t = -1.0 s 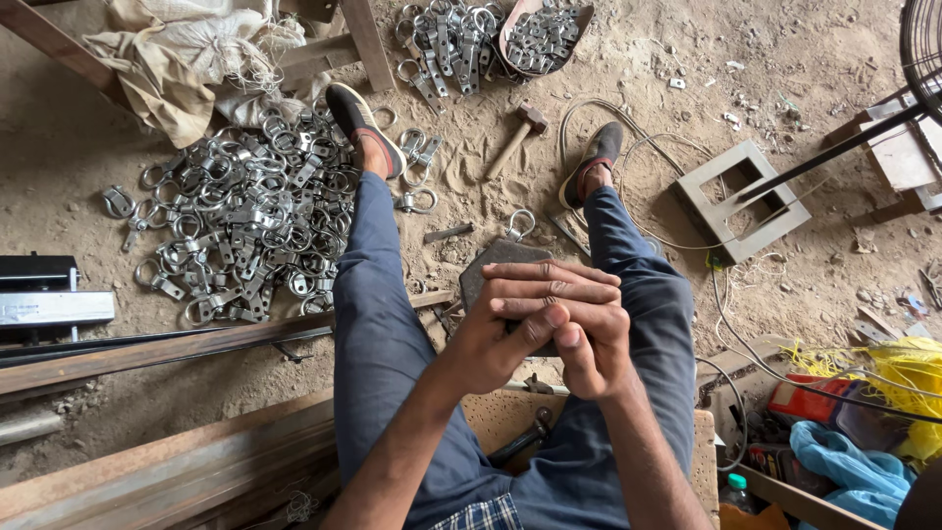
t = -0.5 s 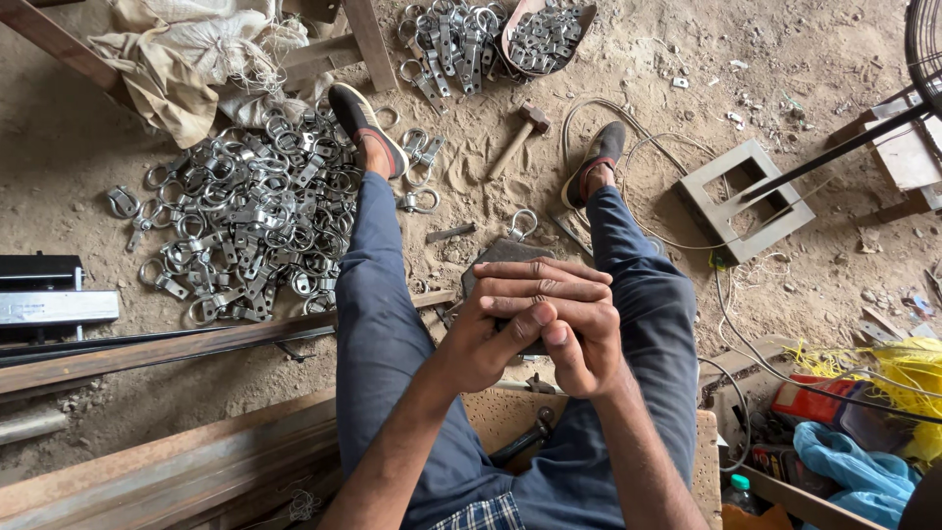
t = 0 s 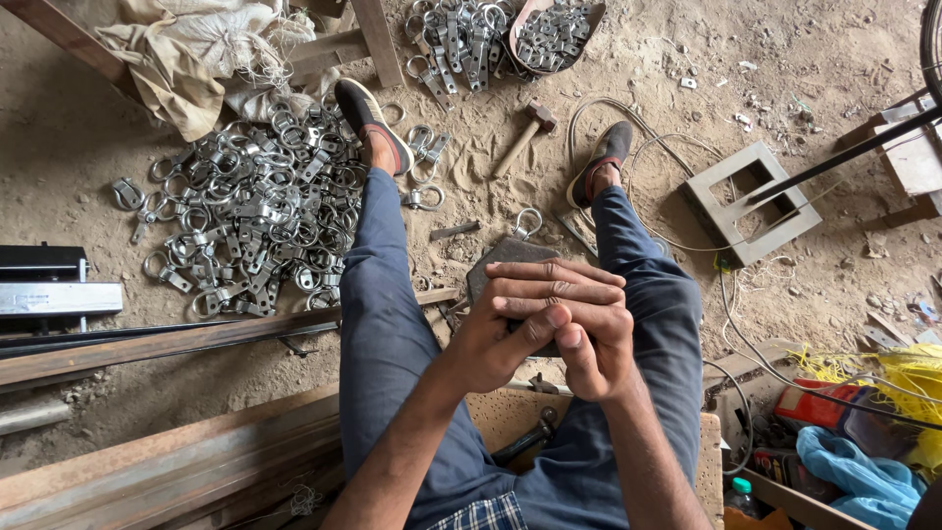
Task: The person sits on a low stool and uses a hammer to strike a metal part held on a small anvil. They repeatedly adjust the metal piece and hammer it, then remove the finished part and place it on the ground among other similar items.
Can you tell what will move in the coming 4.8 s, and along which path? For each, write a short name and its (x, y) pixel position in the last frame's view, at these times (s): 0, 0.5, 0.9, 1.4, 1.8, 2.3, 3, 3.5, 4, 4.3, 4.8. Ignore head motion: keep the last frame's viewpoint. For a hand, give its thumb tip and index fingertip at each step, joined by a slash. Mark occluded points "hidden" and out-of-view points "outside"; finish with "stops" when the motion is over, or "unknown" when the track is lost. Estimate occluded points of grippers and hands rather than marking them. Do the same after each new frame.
hammer with dark metal handle: hidden hidden hidden hidden hidden hidden hidden (608, 334) (740, 170) (634, 91) (520, 43)
left hand: (559, 318)/(592, 304) (562, 318)/(586, 299) (564, 327)/(591, 304) (560, 331)/(588, 305) (561, 328)/(592, 302) (562, 329)/(588, 305) (542, 317)/(599, 296) (501, 251)/(493, 225) (521, 265)/(510, 244) (524, 298)/(515, 276) (410, 179)/(395, 169)
right hand: (557, 328)/(502, 301) (560, 331)/(505, 304) (560, 338)/(505, 310) (551, 344)/(499, 315) (555, 345)/(502, 313) (557, 340)/(504, 312) (560, 344)/(512, 306) (619, 343)/(654, 274) (795, 223)/(782, 209) (661, 97)/(670, 94) (529, 44)/(541, 34)

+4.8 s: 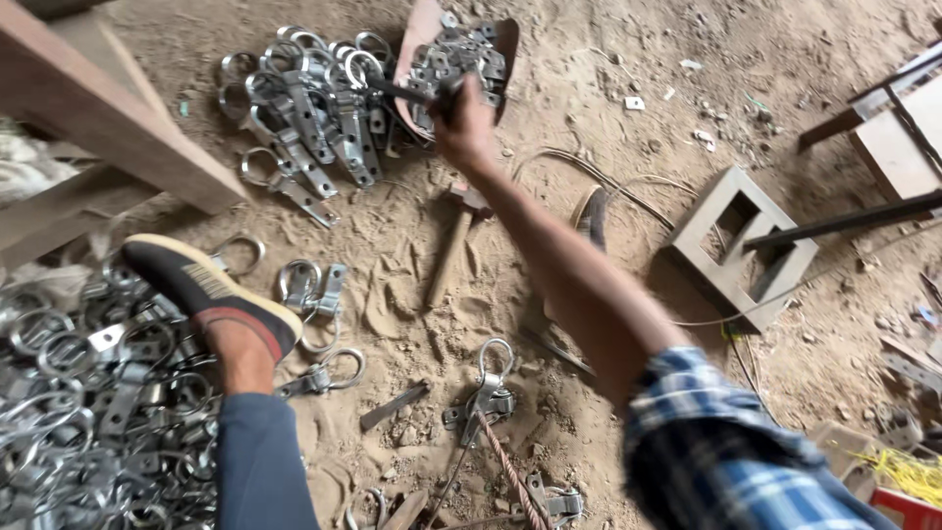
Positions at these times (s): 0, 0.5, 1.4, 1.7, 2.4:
hammer with dark metal handle: (419, 97) (419, 121) (413, 133) (536, 348) outside
bunch of metal rings with brackets: (358, 100) (358, 100) (322, 124) (380, 419) outside
left hand: (309, 336)/(282, 324) (275, 308)/(246, 300) (493, 528)/(455, 490) outside outside
right hand: (434, 96)/(449, 78) (456, 127)/(449, 139) (502, 157)/(479, 178) (676, 362)/(644, 356) outside

